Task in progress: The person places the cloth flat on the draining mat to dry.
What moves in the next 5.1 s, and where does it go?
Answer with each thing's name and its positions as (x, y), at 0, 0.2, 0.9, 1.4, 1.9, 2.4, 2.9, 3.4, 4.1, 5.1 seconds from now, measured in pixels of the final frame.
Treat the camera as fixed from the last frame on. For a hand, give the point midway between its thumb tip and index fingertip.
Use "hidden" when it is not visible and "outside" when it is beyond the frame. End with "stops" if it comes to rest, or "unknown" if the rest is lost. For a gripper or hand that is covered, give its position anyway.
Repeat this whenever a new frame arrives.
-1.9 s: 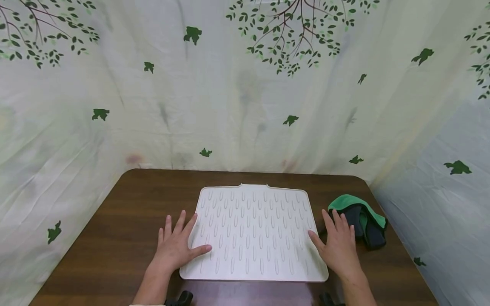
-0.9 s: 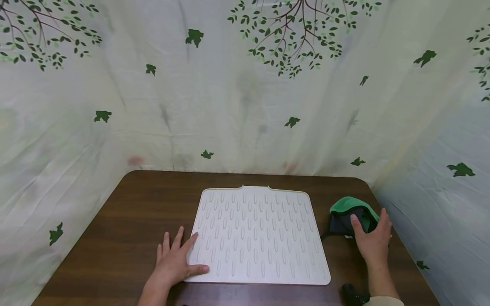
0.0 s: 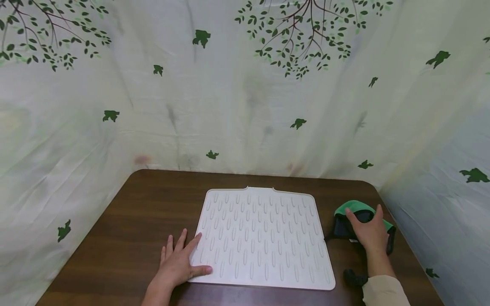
green and dark gray cloth: (363, 221) (363, 221) (359, 224) (361, 225) (370, 221) (373, 220) (368, 220) (362, 218) (354, 216) (343, 214)
right hand: (358, 206) (356, 209) (361, 215) (366, 218) (377, 216) (379, 214) (373, 214) (366, 212) (357, 209) (346, 207)

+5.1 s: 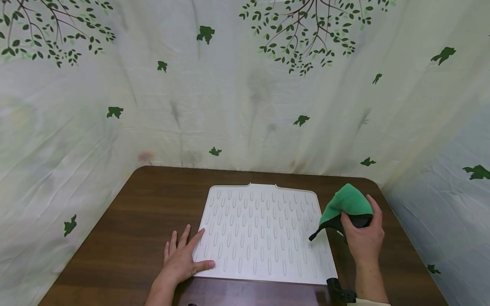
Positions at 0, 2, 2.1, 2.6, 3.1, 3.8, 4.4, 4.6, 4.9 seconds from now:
green and dark gray cloth: (347, 210) (325, 207) (324, 207) (319, 208) (316, 207) (311, 206) (307, 207) (305, 207) (300, 209)
right hand: (349, 203) (326, 201) (324, 201) (319, 202) (316, 202) (310, 201) (305, 202) (302, 203) (299, 204)

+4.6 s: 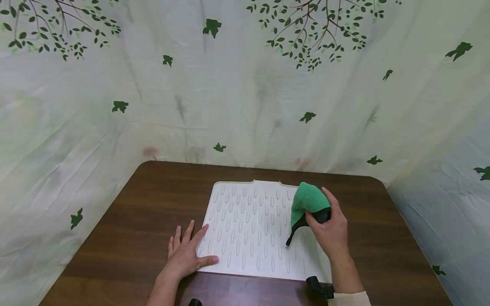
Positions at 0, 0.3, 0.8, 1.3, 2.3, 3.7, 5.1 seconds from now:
green and dark gray cloth: (310, 206) (306, 207) (300, 208) (293, 210) (289, 211) (271, 221) (266, 223)
right hand: (308, 201) (304, 202) (298, 204) (291, 205) (285, 206) (266, 214) (258, 218)

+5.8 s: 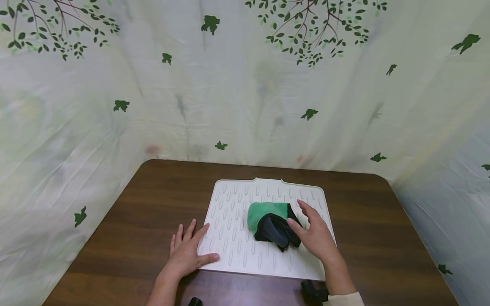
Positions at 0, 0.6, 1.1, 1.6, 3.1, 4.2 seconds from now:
left hand: (207, 240) (231, 230) (247, 224) (248, 221) (231, 206) (231, 225)
right hand: (285, 210) (293, 213) (290, 214) (283, 214) (300, 207) (298, 213)

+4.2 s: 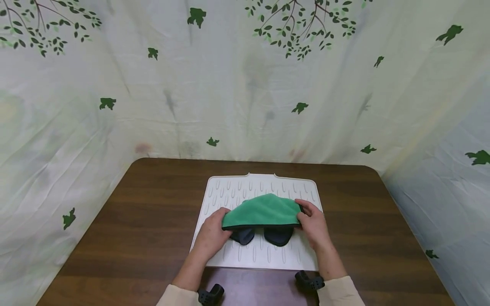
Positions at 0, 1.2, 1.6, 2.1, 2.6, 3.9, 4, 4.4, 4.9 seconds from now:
green and dark gray cloth: (263, 216) (267, 220) (266, 221) (266, 221) (265, 216) (266, 222) (266, 222) (266, 224) (267, 232)
left hand: (224, 222) (218, 217) (220, 221) (220, 217) (212, 210) (221, 210) (220, 208) (217, 209) (221, 213)
right hand: (290, 207) (298, 204) (296, 202) (298, 203) (306, 199) (304, 201) (305, 200) (305, 203) (299, 212)

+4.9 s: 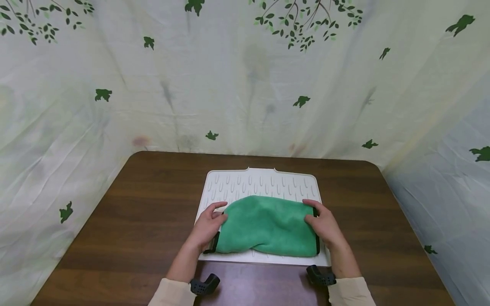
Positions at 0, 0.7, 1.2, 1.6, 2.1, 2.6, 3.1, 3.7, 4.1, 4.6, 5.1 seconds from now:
green and dark gray cloth: (266, 227) (267, 227) (267, 228) (267, 224) (265, 227) (265, 219) (264, 223) (263, 221) (263, 219) (263, 213) (263, 210)
left hand: (220, 208) (216, 204) (230, 201) (224, 200) (223, 201) (220, 190) (223, 190) (222, 189) (221, 183) (221, 174) (214, 177)
right hand: (298, 208) (301, 204) (300, 203) (304, 196) (298, 198) (298, 190) (295, 191) (291, 189) (291, 183) (291, 177) (295, 179)

